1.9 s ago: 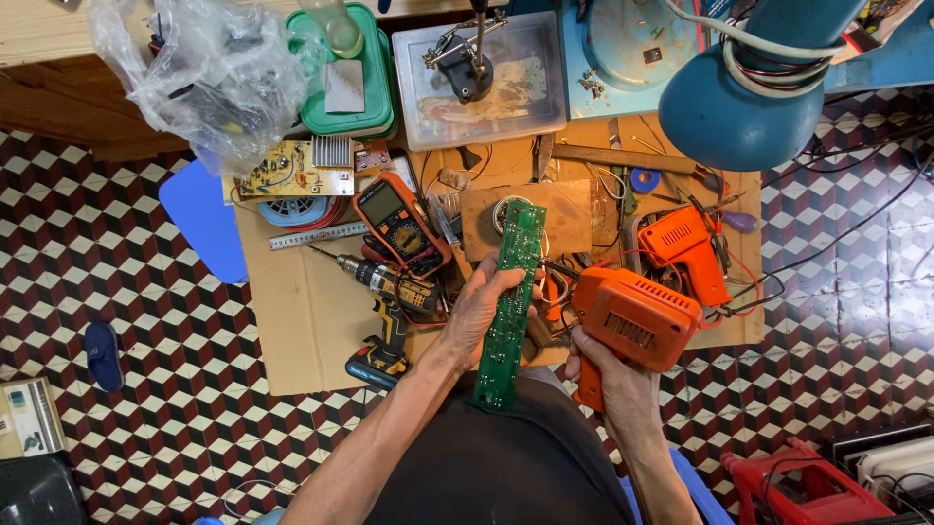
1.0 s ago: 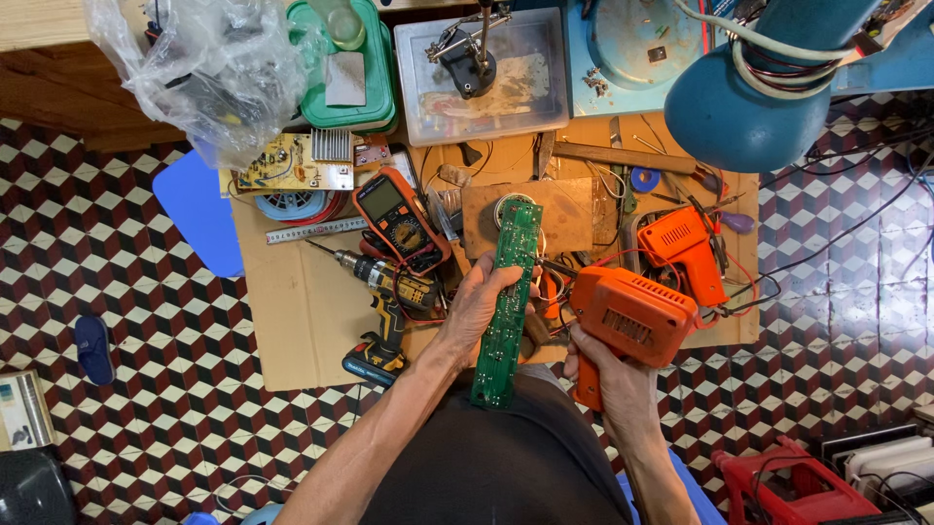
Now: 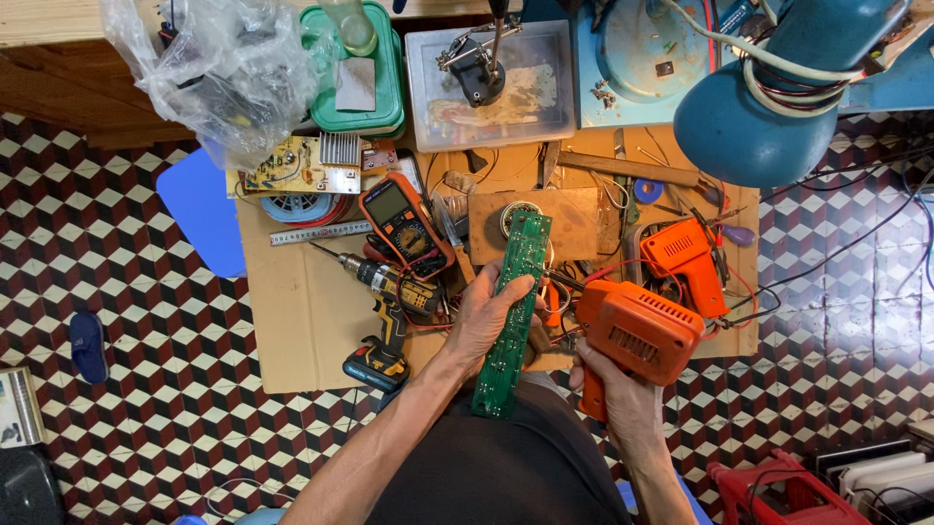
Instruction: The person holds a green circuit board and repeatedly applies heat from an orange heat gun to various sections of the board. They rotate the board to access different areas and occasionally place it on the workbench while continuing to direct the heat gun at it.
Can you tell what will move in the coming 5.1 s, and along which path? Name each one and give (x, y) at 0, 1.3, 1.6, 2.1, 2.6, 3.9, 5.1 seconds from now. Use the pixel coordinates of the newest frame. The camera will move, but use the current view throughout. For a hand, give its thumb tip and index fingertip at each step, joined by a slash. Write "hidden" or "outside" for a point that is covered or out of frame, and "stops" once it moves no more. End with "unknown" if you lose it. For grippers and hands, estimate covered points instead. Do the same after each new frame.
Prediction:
long green circuit board with red-brown component side: (512, 312) (511, 313) (511, 314) (512, 317) (514, 317) (514, 314) (524, 293)
large orange soldering heat gun: (635, 335) (630, 336) (630, 337) (631, 336) (634, 337) (649, 330) (688, 341)
left hand: (527, 278)/(529, 265) (527, 279)/(527, 273) (527, 279)/(526, 273) (527, 280)/(526, 270) (529, 282)/(525, 273) (530, 280)/(528, 271) (539, 304)/(549, 273)
right hand: (586, 348)/(582, 339) (580, 348)/(576, 341) (580, 351)/(576, 342) (581, 347)/(577, 342) (584, 347)/(581, 338) (600, 341)/(596, 332) (653, 340)/(642, 326)

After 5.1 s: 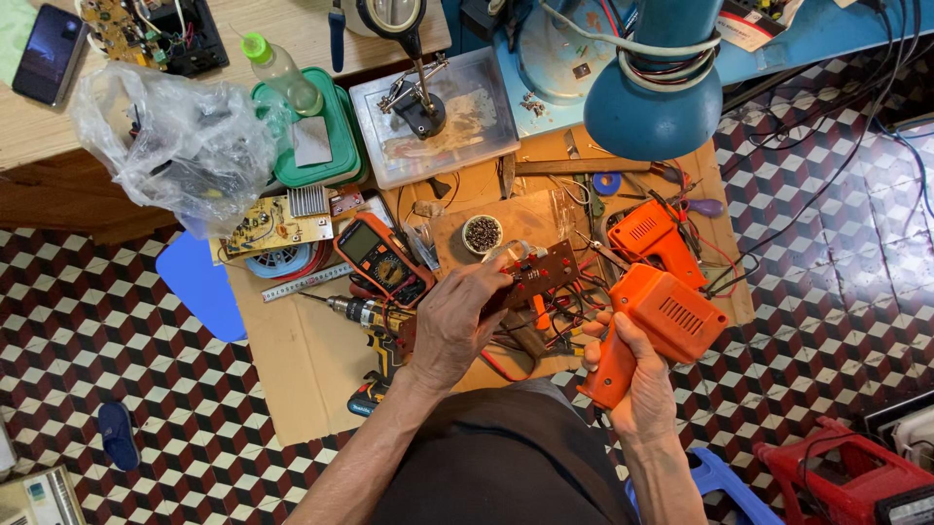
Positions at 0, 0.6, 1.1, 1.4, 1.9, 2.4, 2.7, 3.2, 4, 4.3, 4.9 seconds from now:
long green circuit board with red-brown component side: (489, 302) (482, 304) (480, 314) (479, 317) (481, 318) (483, 317) (482, 317) (482, 319) (452, 279) (476, 271) (520, 278)
large orange soldering heat gun: (658, 318) (641, 321) (638, 302) (629, 281) (628, 277) (630, 279) (630, 280) (630, 280) (637, 306) (628, 318) (678, 294)
left hand: (508, 310)/(505, 279) (498, 310)/(497, 281) (494, 314)/(505, 296) (508, 323)/(509, 300) (513, 331)/(515, 296) (512, 330)/(521, 297) (511, 331)/(521, 297) (509, 333)/(517, 299) (445, 260)/(443, 244) (459, 255)/(451, 235) (453, 257)/(474, 251)
right hand: (624, 322)/(616, 312) (609, 324)/(593, 320) (606, 302)/(593, 297) (577, 289)/(587, 278) (581, 284)/(586, 276) (582, 285)/(583, 277) (583, 284)/(583, 276) (580, 286)/(586, 277) (592, 312)/(595, 295) (581, 320)/(584, 301) (620, 308)/(638, 280)

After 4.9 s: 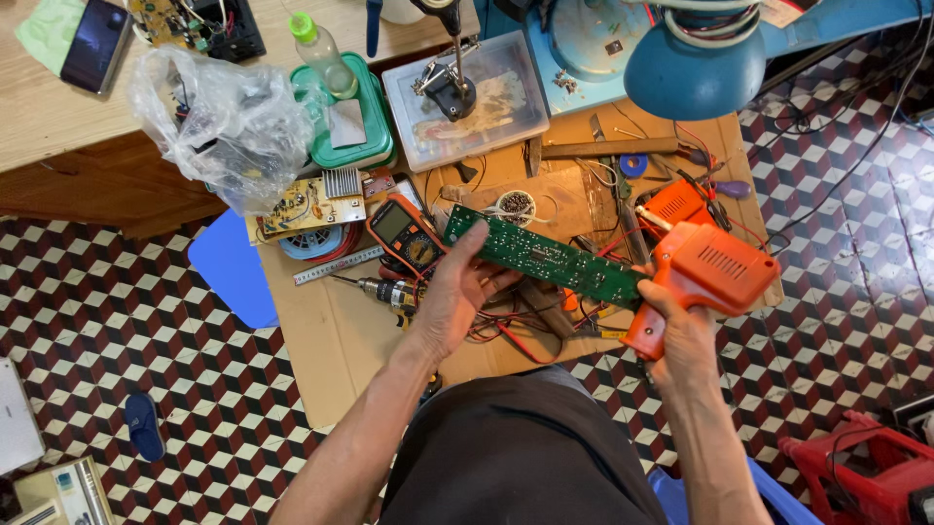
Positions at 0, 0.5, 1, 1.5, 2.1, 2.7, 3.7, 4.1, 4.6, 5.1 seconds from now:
long green circuit board with red-brown component side: (546, 258) (549, 290) (490, 239) (411, 233) (438, 269) (447, 241) (446, 229) (513, 186) (585, 191) (565, 209)
large orange soldering heat gun: (705, 273) (711, 225) (797, 255) (623, 231) (601, 230) (605, 234) (607, 244) (662, 246) (707, 290) (685, 286)
left hand: (482, 234)/(501, 231) (490, 296)/(508, 281) (455, 298)/(470, 278) (432, 300)/(430, 280) (483, 321)/(469, 303) (477, 295)/(470, 281) (478, 289)/(467, 271) (524, 256)/(518, 235) (584, 249)/(578, 235) (565, 261)/(557, 250)
right hand: (646, 288)/(663, 261) (655, 262)/(672, 225) (708, 267)/(729, 236) (583, 257)/(588, 246) (587, 257)/(581, 237) (600, 270)/(577, 251) (602, 273)/(576, 260) (616, 278)/(674, 228) (658, 303)/(658, 296) (644, 303)/(637, 305)

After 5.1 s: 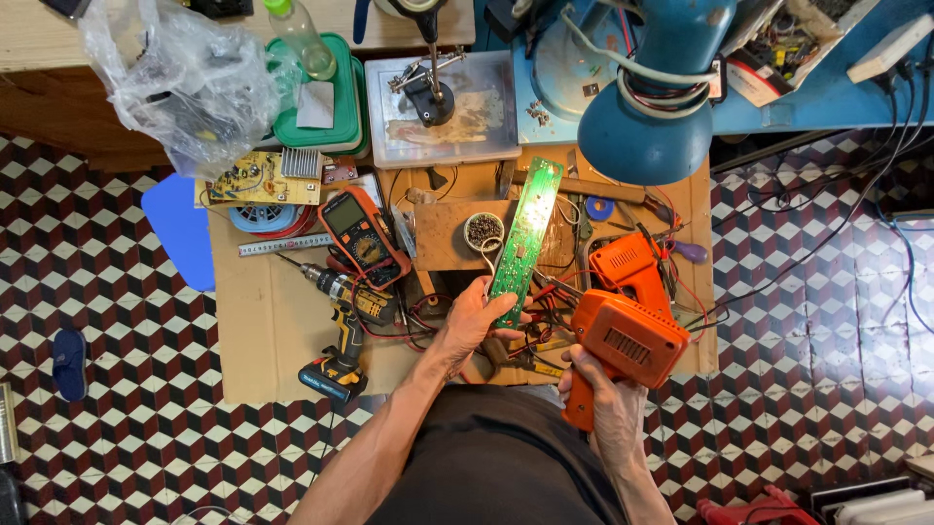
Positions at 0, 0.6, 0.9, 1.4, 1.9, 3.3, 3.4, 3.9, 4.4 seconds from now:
long green circuit board with red-brown component side: (525, 242) (530, 218) stops
large orange soldering heat gun: (622, 343) (636, 335) (626, 321) (609, 318) (603, 314) stops
left hand: (513, 294)/(512, 281) (520, 267)/(523, 256) (518, 270)/(518, 259) stops
right hand: (579, 352)/(574, 352) (590, 345)/(591, 337) (583, 338)/(584, 328) (570, 334)/(570, 327) (563, 329)/(565, 327) stops

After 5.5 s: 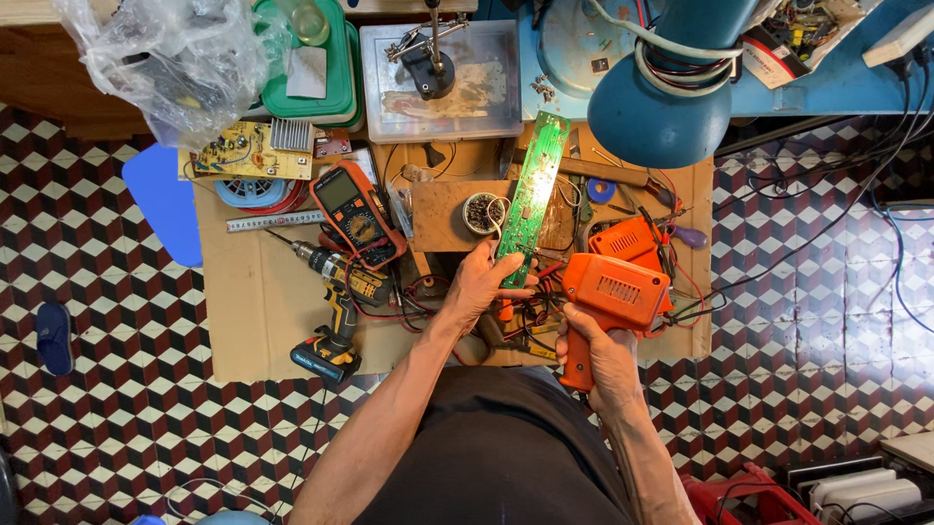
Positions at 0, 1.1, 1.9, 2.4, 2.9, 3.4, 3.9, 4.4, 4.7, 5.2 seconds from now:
long green circuit board with red-brown component side: (533, 201) (530, 200) (531, 200) (532, 202) (531, 196) (528, 226) (516, 267) (523, 281) (555, 301) (648, 295)
large orange soldering heat gun: (610, 296) (608, 298) (610, 296) (606, 294) (603, 289) (668, 322) (693, 321) (658, 270) (649, 277) (663, 282)
left hand: (518, 253)/(520, 244) (515, 254)/(519, 243) (516, 254)/(517, 243) (516, 253)/(518, 242) (513, 249)/(518, 244) (506, 277)/(508, 270) (474, 317)/(469, 305) (476, 329)/(473, 309) (502, 331)/(503, 312) (548, 314)/(561, 285)
right hand: (571, 309)/(569, 308) (564, 314)/(564, 310) (568, 312)/(567, 310) (567, 310)/(566, 307) (565, 308)/(565, 307) (625, 321)/(624, 315) (669, 320)/(646, 323) (639, 269)/(617, 273) (643, 284)/(619, 282) (628, 314)/(592, 284)

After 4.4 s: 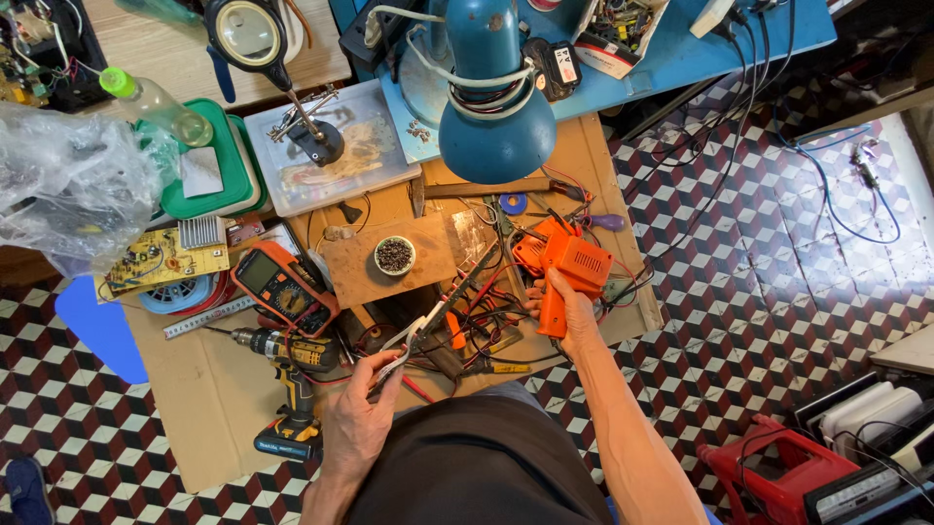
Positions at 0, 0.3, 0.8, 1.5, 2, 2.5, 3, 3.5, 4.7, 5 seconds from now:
long green circuit board with red-brown component side: (435, 316) (466, 328) (532, 301) (525, 269) (539, 282) (568, 334) (563, 322) (523, 293) (516, 292) (497, 297)
left hand: (400, 375)/(394, 357) (423, 370)/(419, 352) (451, 343)/(449, 314) (437, 303)/(435, 282) (402, 262)/(395, 252) (415, 142)/(410, 140) (408, 143)/(409, 134) (461, 357)/(433, 288) (481, 347)/(474, 317) (463, 325)/(477, 318)
right hand: (554, 273)/(540, 282) (561, 287)/(547, 289) (517, 324)/(490, 304) (498, 275)/(475, 265) (528, 281)/(508, 276) (562, 338)/(542, 327) (557, 329)/(530, 318) (516, 309)/(494, 285) (495, 324)/(479, 318) (508, 304)/(495, 306)

